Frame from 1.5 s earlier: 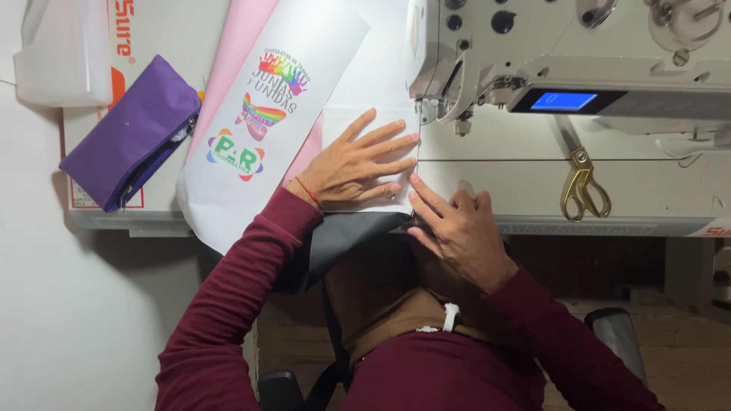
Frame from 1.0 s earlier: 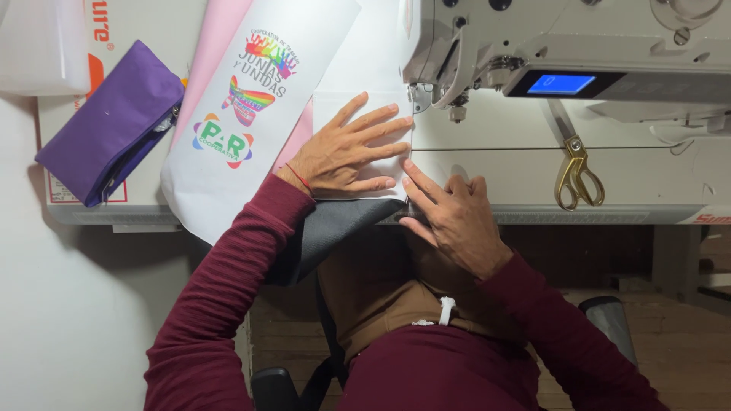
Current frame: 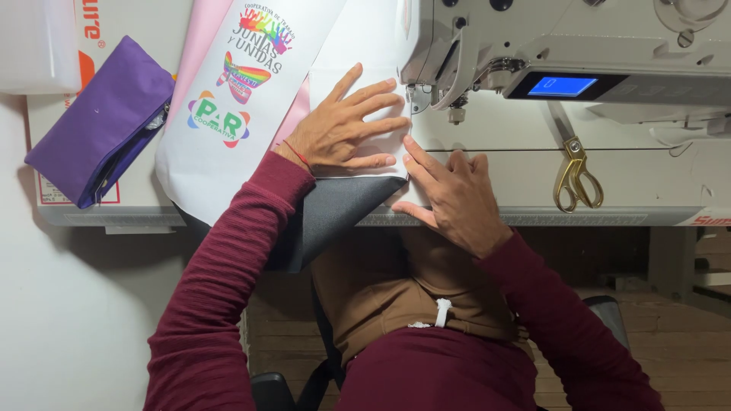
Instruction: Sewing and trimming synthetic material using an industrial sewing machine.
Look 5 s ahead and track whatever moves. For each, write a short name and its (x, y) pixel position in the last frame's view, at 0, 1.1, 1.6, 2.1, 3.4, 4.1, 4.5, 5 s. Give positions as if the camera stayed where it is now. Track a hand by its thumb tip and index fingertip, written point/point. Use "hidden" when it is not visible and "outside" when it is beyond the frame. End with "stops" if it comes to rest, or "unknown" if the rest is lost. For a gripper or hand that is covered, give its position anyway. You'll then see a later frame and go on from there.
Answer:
white, pink and black synthetic fabric piece: (297, 116) (303, 106) (302, 105) (309, 101) (299, 108) (300, 96) (299, 88) (300, 82)
left hand: (395, 163)/(407, 122) (401, 145)/(410, 105) (400, 162)/(398, 152) (400, 164)/(414, 152) (402, 180)/(417, 136) (402, 165)/(415, 122) (403, 150)/(409, 112) (400, 132)/(410, 104)
right hand: (392, 205)/(408, 150) (406, 194)/(411, 155) (416, 160)/(416, 150) (417, 159)/(417, 157) (430, 176)/(411, 150) (430, 164)/(411, 137) (428, 166)/(415, 127) (443, 169)/(441, 134)

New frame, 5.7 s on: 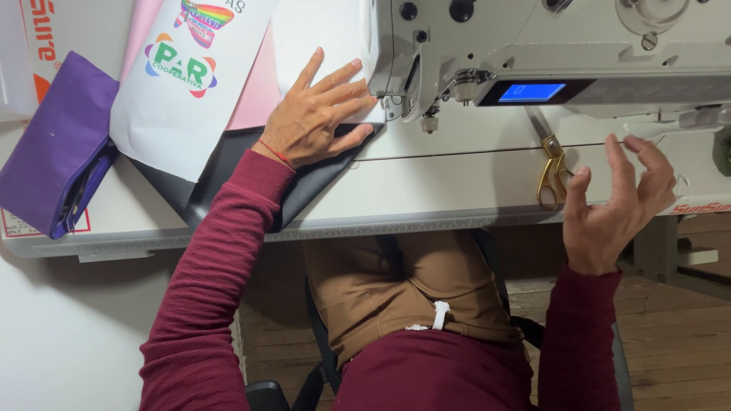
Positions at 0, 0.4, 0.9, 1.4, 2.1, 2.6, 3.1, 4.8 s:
white, pink and black synthetic fabric piece: (263, 82) (266, 79) (263, 75) (263, 73) (263, 72) (259, 71) (254, 72) (219, 48)
left hand: (371, 126)/(371, 104) (374, 119)/(366, 98) (371, 113)/(360, 97) (372, 110)/(359, 95) (371, 117)/(372, 88) (369, 124)/(374, 89) (364, 127)/(372, 96) (329, 110)/(345, 91)
right hand: (581, 165)/(602, 136) (584, 167)/(621, 131) (580, 168)/(637, 128) (595, 158)/(599, 133) (688, 173)/(685, 174) unknown

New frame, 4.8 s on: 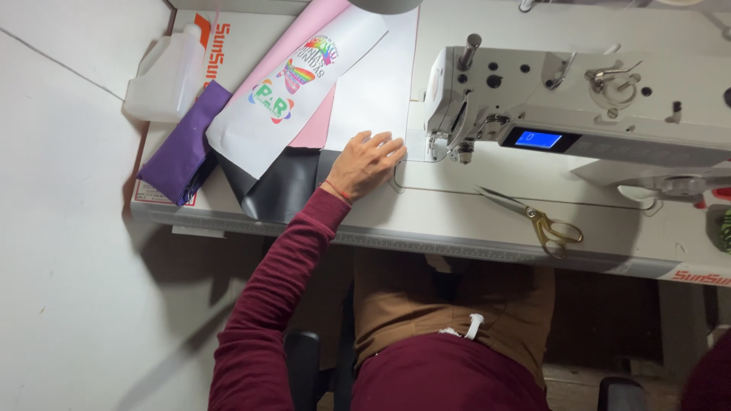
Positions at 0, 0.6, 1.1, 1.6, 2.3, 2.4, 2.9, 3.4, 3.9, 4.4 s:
white, pink and black synthetic fabric piece: (323, 105) (319, 104) (312, 103) (304, 117) (321, 113) (320, 112) (317, 118) (318, 115) (330, 113) (330, 109)
gold-handled scissors: (537, 217) (537, 217) (537, 217) (521, 229) (436, 213) (443, 214) (452, 219) (438, 212) (445, 201) (424, 182)
left hand: (389, 159)/(404, 147) (385, 155)/(388, 156) (367, 168)/(369, 168) (379, 164)/(375, 167) (401, 165)/(397, 160) (398, 169)/(393, 160) (387, 174)/(384, 167) (397, 178)/(391, 160) (407, 162)/(403, 161) (403, 160)/(401, 159)

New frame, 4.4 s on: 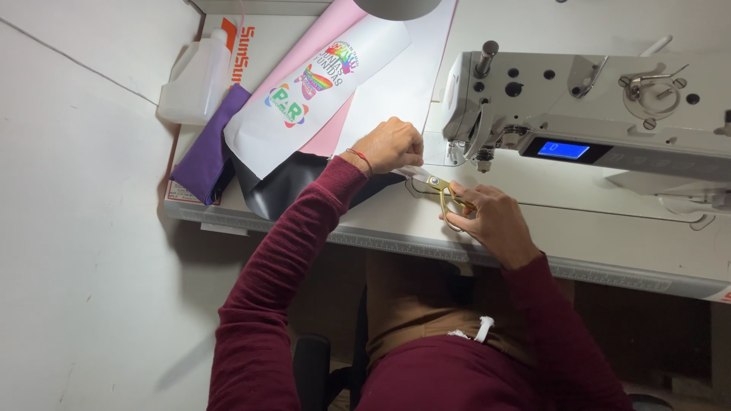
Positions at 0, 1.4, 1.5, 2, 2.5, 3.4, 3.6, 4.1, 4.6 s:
white, pink and black synthetic fabric piece: (343, 110) (298, 150) stops
gold-handled scissors: (439, 186) (587, 214) (587, 215) (589, 214) (582, 211) (572, 186) stops
left hand: (419, 162)/(416, 160) (444, 135)/(431, 149) (441, 129)/(430, 136) (469, 86)/(460, 91) (460, 90)/(465, 95) (446, 120)/(441, 118) (444, 119)/(440, 117) (434, 126)/(433, 129) (433, 147)/(428, 148)
right hand: (447, 217)/(453, 188) (583, 253)/(603, 219) (584, 256)/(604, 219) (583, 251)/(604, 217) (578, 246)/(594, 213) (451, 155)/(459, 154) (450, 164)/(455, 165) (442, 164)/(456, 157) (452, 156)/(459, 153)

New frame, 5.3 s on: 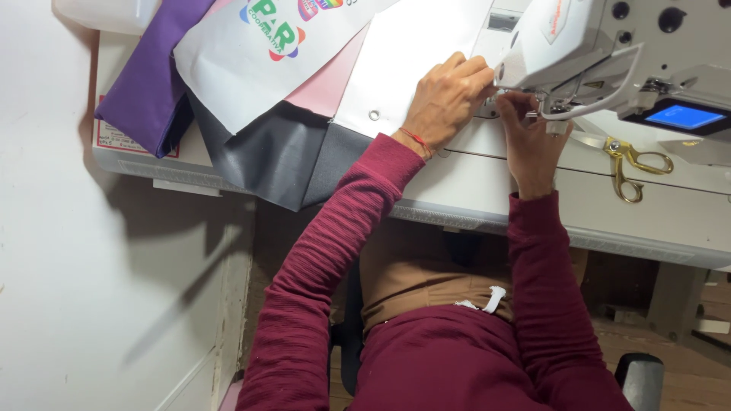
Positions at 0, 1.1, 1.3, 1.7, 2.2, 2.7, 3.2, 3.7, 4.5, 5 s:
left hand: (495, 82)/(484, 82) (489, 86)/(483, 86) (487, 86)/(483, 85) (485, 84)/(480, 84) (485, 83)/(477, 82) (480, 84)/(473, 85) (481, 85)/(472, 86) (481, 94)/(474, 98) (479, 54)/(468, 58) unknown
right hand: (495, 102)/(499, 99) (499, 94)/(515, 87) (498, 93)/(506, 93) (499, 102)/(514, 97) (491, 103)/(504, 97) (493, 99)/(508, 102) (494, 97)/(505, 96) (497, 112)/(497, 107) (487, 120)/(490, 115) (484, 135)/(490, 132)

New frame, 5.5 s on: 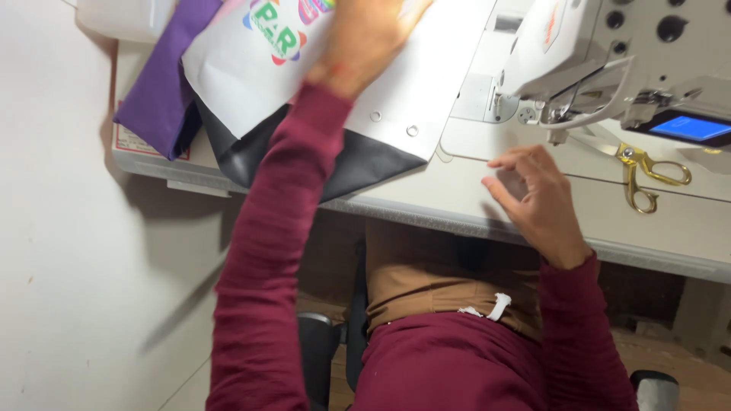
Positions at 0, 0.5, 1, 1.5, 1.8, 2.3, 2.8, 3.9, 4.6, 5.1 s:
white, pink and black synthetic fabric piece: (314, 71) (344, 64) (365, 170) (388, 337) outside outside outside outside (406, 201) (419, 188)
left hand: (378, 10)/outside (370, 128)/(347, 74) (292, 192)/(268, 127) (374, 341)/(226, 276) outside outside outside (438, 367)/(509, 394) (481, 106)/(472, 90) (401, 224)/(402, 225)
right hand: (485, 180)/(488, 165) (425, 174)/(439, 158) (421, 208)/(446, 134) (449, 280)/(489, 256) (436, 383)/(466, 367) outside outside (493, 393)/(480, 379) (479, 148)/(501, 129) (479, 154)/(494, 143)

